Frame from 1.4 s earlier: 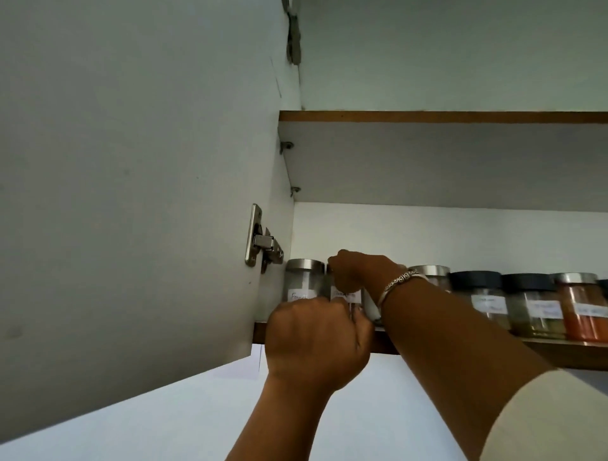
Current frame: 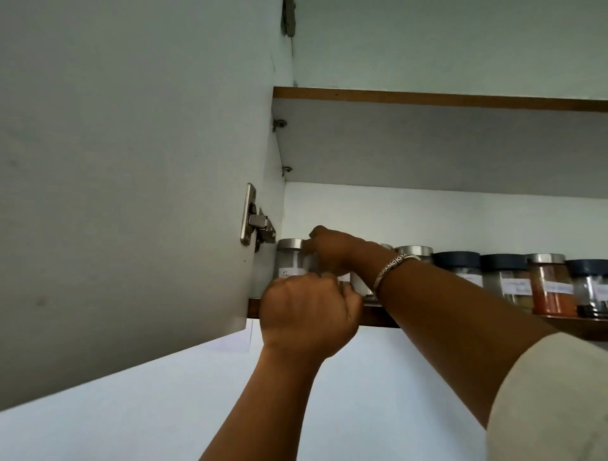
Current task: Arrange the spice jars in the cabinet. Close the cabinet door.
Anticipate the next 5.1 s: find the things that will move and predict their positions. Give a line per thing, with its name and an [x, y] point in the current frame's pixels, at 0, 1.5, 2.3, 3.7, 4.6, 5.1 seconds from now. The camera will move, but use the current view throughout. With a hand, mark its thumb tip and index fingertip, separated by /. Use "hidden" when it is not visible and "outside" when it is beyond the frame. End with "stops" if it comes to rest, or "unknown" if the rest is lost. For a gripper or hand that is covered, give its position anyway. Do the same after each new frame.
wood-grain cabinet door: [128, 181] [128, 181] outside [396, 129] [347, 174] [353, 157]
glass spice jar with silver lid: [336, 275] [362, 266] [362, 266] hidden hidden hidden

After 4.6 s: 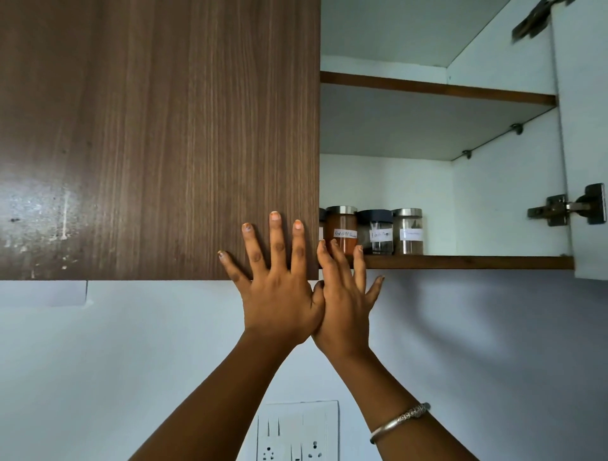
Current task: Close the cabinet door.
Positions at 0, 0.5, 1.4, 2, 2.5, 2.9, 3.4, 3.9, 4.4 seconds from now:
wood-grain cabinet door: [160, 133] [165, 116] stops
wood-grain cabinet door: [585, 133] [585, 133] [585, 133] hidden hidden hidden outside [428, 99] [423, 130]
left hand: [323, 274]/[292, 226] [358, 324]/[332, 254] unknown
right hand: [308, 283]/[321, 240] [316, 340]/[337, 248] unknown

